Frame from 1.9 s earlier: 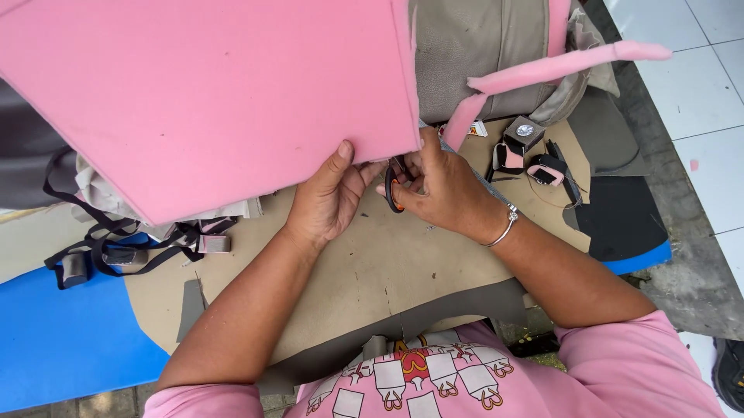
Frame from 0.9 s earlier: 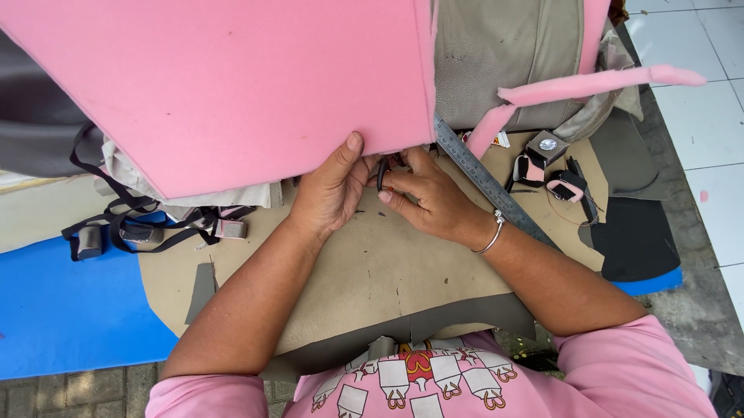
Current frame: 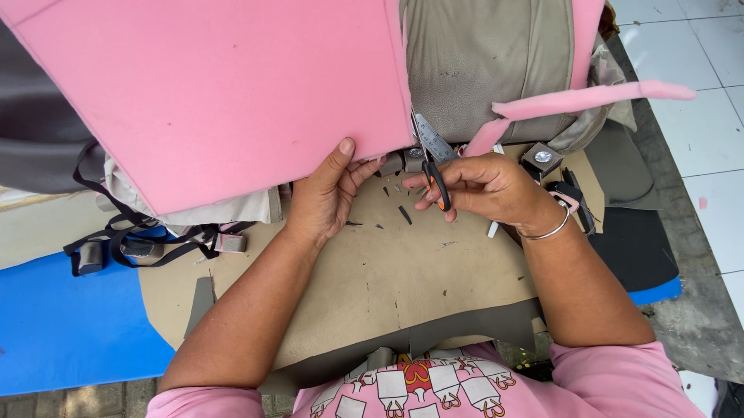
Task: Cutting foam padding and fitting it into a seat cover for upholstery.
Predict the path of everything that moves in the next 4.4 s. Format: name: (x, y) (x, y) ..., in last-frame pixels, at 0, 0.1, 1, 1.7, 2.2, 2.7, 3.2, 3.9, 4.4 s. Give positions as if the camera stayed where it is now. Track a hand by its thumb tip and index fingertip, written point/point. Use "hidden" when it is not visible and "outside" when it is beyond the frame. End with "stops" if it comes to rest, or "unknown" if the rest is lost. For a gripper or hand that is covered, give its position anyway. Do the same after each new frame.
pink foam sheet: (227, 70) (230, 73) (235, 53) (189, 77) (215, 91) (231, 86) (234, 80) (250, 83) (259, 84)
scissors with black and orange handles: (427, 160) (422, 160) (387, 173) (403, 148) (403, 159) (401, 164) (398, 174) (407, 171) (409, 172)
left hand: (352, 135)/(352, 118) (350, 134)/(354, 119) (352, 137)/(340, 104) (330, 120)/(332, 124) (358, 131)/(352, 131) (367, 134)/(358, 132) (373, 141)/(364, 140) (382, 151)/(371, 151) (390, 152)/(378, 152)
right hand: (438, 202)/(435, 203) (433, 201)/(426, 202) (402, 205)/(385, 163) (407, 188)/(397, 146) (407, 174)/(395, 169) (402, 181)/(391, 170) (390, 192)/(387, 176) (395, 182)/(392, 172) (398, 183)/(395, 175)

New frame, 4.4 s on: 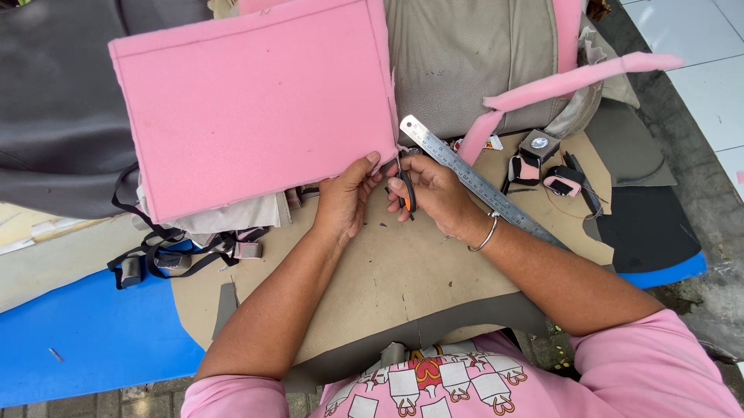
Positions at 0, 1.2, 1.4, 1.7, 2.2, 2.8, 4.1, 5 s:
pink foam sheet: (256, 104) (225, 118) (232, 120) (232, 120) (270, 93) (320, 77) (254, 95) (279, 94)
scissors with black and orange handles: (400, 170) (393, 153) (397, 153) (400, 151) (435, 118) (463, 101) (386, 168) (394, 165)
left hand: (379, 153)/(370, 154) (360, 149)/(351, 148) (367, 152)/(359, 148) (369, 154)/(363, 149) (381, 165)/(369, 149) (233, 153)/(319, 113) (343, 138)/(322, 127) (370, 153)/(355, 136)
right hand: (390, 181)/(388, 174) (394, 180)/(392, 154) (399, 176)/(398, 152) (399, 173)/(400, 148) (426, 138)/(427, 120) (448, 121)/(454, 103) (388, 194)/(381, 173) (389, 188)/(385, 168)

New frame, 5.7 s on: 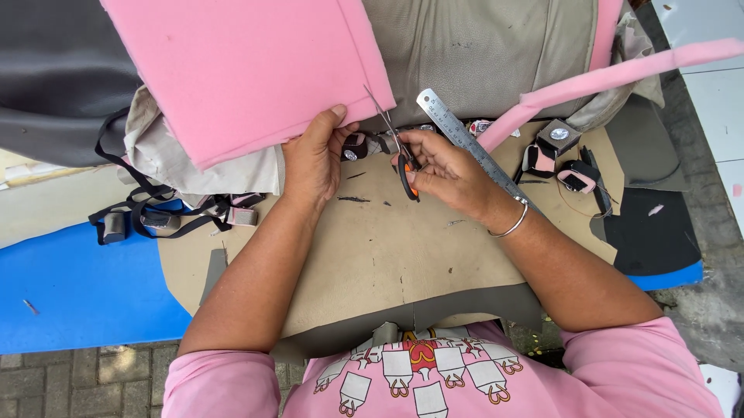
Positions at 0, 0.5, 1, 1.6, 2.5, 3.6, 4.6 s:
pink foam sheet: (250, 46) (262, 44) (265, 51) (266, 54) (283, 51) (298, 52) (327, 46)
scissors with black and orange handles: (398, 144) (400, 140) (402, 144) (397, 144) (405, 147) (425, 140) (442, 131)
left hand: (344, 107)/(329, 95) (359, 109)/(341, 100) (357, 109)/(341, 101) (357, 102)/(344, 96) (386, 121)/(370, 115) (407, 136)/(398, 130) (420, 160)/(415, 150)
right hand: (408, 176)/(397, 137) (410, 170)/(403, 141) (407, 171)/(401, 146) (402, 169)/(398, 149) (405, 163)/(401, 145) (418, 148)/(414, 134) (430, 137)/(429, 120)

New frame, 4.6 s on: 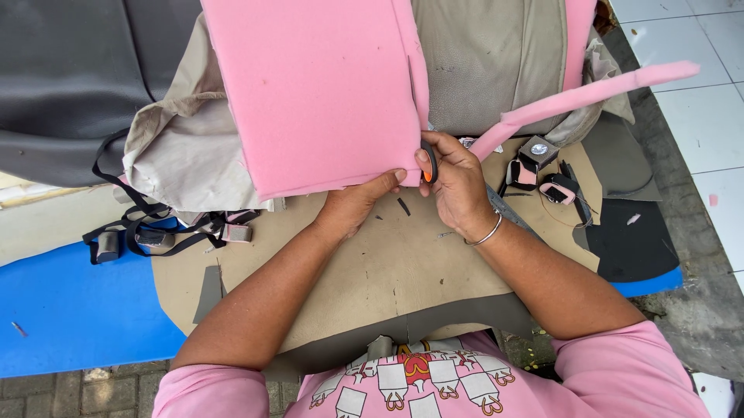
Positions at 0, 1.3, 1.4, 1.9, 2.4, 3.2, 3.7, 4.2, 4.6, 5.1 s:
pink foam sheet: (316, 70) (350, 59) (348, 58) (344, 60) (347, 63) (350, 66) (351, 72) (354, 82) (344, 99) (336, 102)
scissors with black and orange handles: (427, 146) (458, 118) (459, 119) (454, 120) (457, 121) (458, 118) (461, 119) (470, 112) (452, 114) (450, 122)
left hand: (406, 174)/(402, 164) (334, 133)/(308, 97) (333, 137)/(309, 100) (333, 137)/(313, 102) (341, 148)/(328, 115) (342, 156)/(333, 120) (342, 166)/(337, 126) (300, 165)/(306, 114) (327, 130)/(294, 100) (328, 134)/(300, 103)
right hand: (416, 151)/(414, 136) (449, 121)/(450, 101) (450, 121)/(450, 103) (444, 128)/(445, 106) (449, 125)/(450, 109) (448, 126)/(450, 106) (453, 125)/(455, 104) (463, 118)/(463, 95) (450, 128)/(444, 107) (441, 131)/(440, 110)

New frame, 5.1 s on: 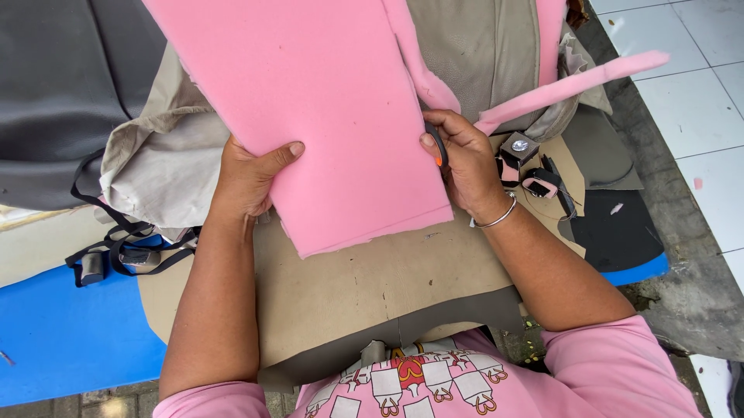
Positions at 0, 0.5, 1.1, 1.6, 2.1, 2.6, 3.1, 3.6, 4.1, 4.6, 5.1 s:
pink foam sheet: (314, 111) (314, 112) (320, 116) (325, 122) (327, 127) (333, 131) (340, 139) (342, 143) (346, 150) (350, 155) (351, 160)
scissors with black and orange handles: (429, 125) (428, 128) (427, 128) (431, 127) (433, 127) (435, 125) (437, 123) (437, 121) (441, 119) (445, 115) (445, 113)
left hand: (308, 144)/(278, 115) (310, 149)/(290, 121) (315, 160)/(300, 129) (319, 170)/(311, 133) (321, 177)/(315, 138) (323, 183)/(321, 143) (327, 188)/(328, 149) (330, 190)/(333, 155) (334, 195)/(338, 162) (334, 199)/(339, 168) (331, 200)/(336, 169)
right hand: (421, 135)/(419, 115) (420, 138)/(418, 116) (418, 138)/(418, 117) (422, 136)/(423, 114) (422, 136)/(424, 111) (427, 134)/(427, 112) (430, 133)/(429, 110) (428, 128)/(430, 107) (432, 123)/(433, 109) (435, 110)/(439, 107) (438, 123)/(441, 104)

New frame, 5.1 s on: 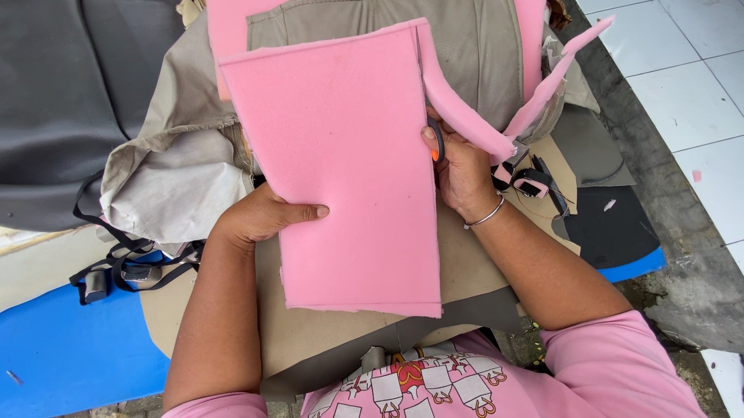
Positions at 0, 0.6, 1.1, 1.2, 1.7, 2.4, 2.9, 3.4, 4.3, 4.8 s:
pink foam sheet: (342, 168) (338, 177) (343, 188) (342, 189) (346, 191) (347, 201) (337, 183) (287, 158) (192, 109) (186, 116)
scissors with black and orange handles: (430, 118) (417, 123) (421, 126) (420, 124) (424, 121) (429, 115) (440, 130) (405, 134) (412, 120) (367, 163)
left hand: (323, 208)/(328, 178) (302, 160)/(278, 129) (312, 169)/(297, 143) (312, 168)/(296, 142) (315, 174)/(302, 148) (309, 181)/(306, 151) (274, 142)/(274, 116) unknown
right hand: (423, 128)/(426, 110) (412, 138)/(414, 116) (415, 135)/(415, 113) (411, 134)/(412, 113) (419, 136)/(418, 114) (428, 131)/(429, 112) (434, 127)/(423, 115) (408, 151)/(396, 133) (414, 140)/(399, 121) (373, 181)/(362, 168)

